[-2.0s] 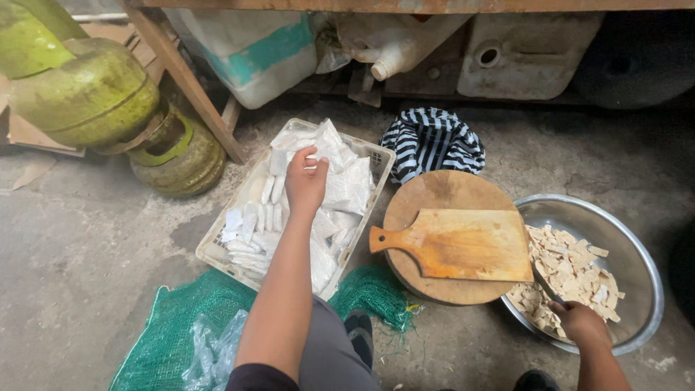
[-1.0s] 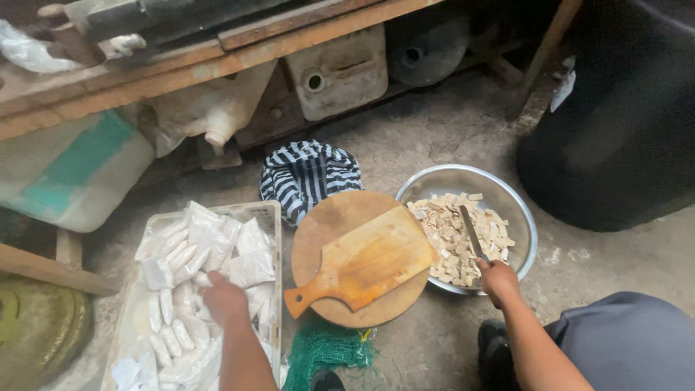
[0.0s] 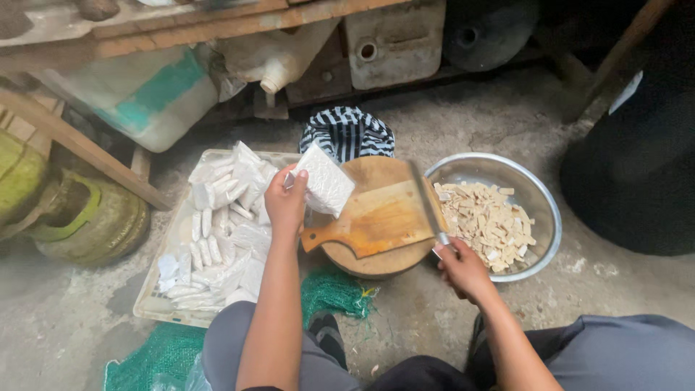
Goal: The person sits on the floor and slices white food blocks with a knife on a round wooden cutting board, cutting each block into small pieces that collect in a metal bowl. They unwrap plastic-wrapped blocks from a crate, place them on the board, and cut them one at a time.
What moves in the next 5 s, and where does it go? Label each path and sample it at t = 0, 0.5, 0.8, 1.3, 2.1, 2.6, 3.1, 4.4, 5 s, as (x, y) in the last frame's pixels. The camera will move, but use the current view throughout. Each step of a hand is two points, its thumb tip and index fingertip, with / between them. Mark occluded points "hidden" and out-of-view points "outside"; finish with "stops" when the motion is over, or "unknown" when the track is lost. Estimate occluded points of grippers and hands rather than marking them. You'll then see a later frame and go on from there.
knife with wooden handle: (431, 214) (470, 320) (475, 243) (403, 242) (390, 223) (470, 310) (405, 209) (390, 203) (390, 203)
white tempeh block: (324, 179) (311, 167) (375, 209) (386, 227) (389, 233) (389, 230) (387, 226) (337, 206) (378, 232)
clear plastic wrapper: hidden hidden hidden hidden hidden hidden hidden (350, 213) (387, 252)
left hand: (304, 172)/(298, 164) (297, 175)/(288, 167) (376, 230)/(378, 223) (393, 255)/(359, 215) (396, 262)/(364, 220) (396, 259)/(365, 217) (384, 231)/(365, 199) (319, 189)/(327, 183) (365, 201)/(385, 221)
right hand: (437, 247)/(440, 237) (464, 335)/(466, 315) (479, 296)/(483, 280) (422, 280)/(435, 269) (412, 262)/(424, 258) (497, 346)/(506, 337) (429, 243)/(431, 221) (406, 202)/(414, 196) (376, 206)/(383, 218)

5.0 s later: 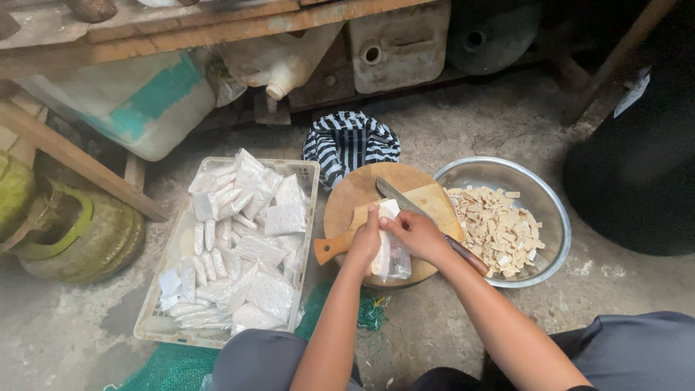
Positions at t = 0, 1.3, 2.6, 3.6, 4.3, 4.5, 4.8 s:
knife with wooden handle: (426, 222) (415, 216) (417, 242) (409, 255) (440, 287) (490, 325) (439, 247)
white tempeh block: (387, 239) (390, 229) (419, 214) stops
white tempeh block: (285, 219) (285, 219) (347, 183) (388, 238) (390, 240) (391, 239) (384, 246)
clear plastic wrapper: (399, 261) (409, 329) stops
left hand: (373, 208)/(393, 228) (386, 223)/(365, 201) (346, 207)/(329, 186) (397, 269)/(366, 226) (394, 267)/(364, 223) (396, 254)/(357, 209) (385, 254)/(353, 220)
right hand: (386, 213)/(392, 225) (446, 258)/(446, 223) (432, 291)/(436, 284) (428, 299)/(441, 290) (465, 328)/(475, 317) (513, 363)/(519, 348) (451, 290)/(452, 258)

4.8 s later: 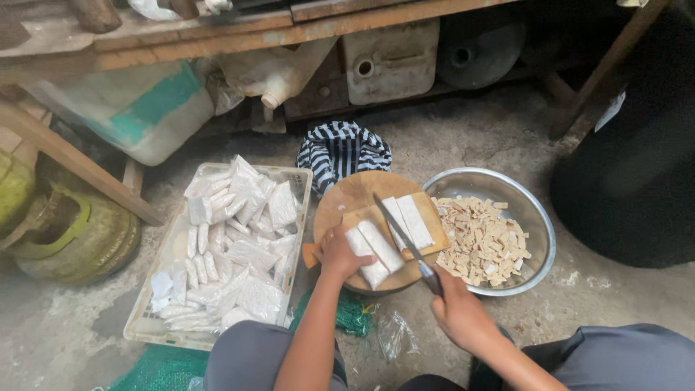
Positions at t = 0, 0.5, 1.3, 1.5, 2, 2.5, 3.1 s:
knife with wooden handle: (413, 249) (388, 224) stops
white tempeh block: (374, 253) (373, 262) (360, 243) (363, 249) (372, 251) (408, 265) (384, 222)
clear plastic wrapper: hidden hidden (364, 239) (367, 248) (383, 250) (424, 279) (424, 349)
left hand: (375, 261)/(345, 227) (372, 253)/(375, 233) (345, 222)/(357, 221) (348, 225)/(357, 220) (362, 225)/(369, 219) (411, 244)/(416, 240) (394, 216)/(366, 205)
right hand: (437, 297)/(438, 265) (383, 243)/(381, 231) (409, 210)/(419, 187) (407, 212)/(412, 189) (401, 214)/(409, 191) (422, 228)/(423, 244) (388, 327)/(391, 299)

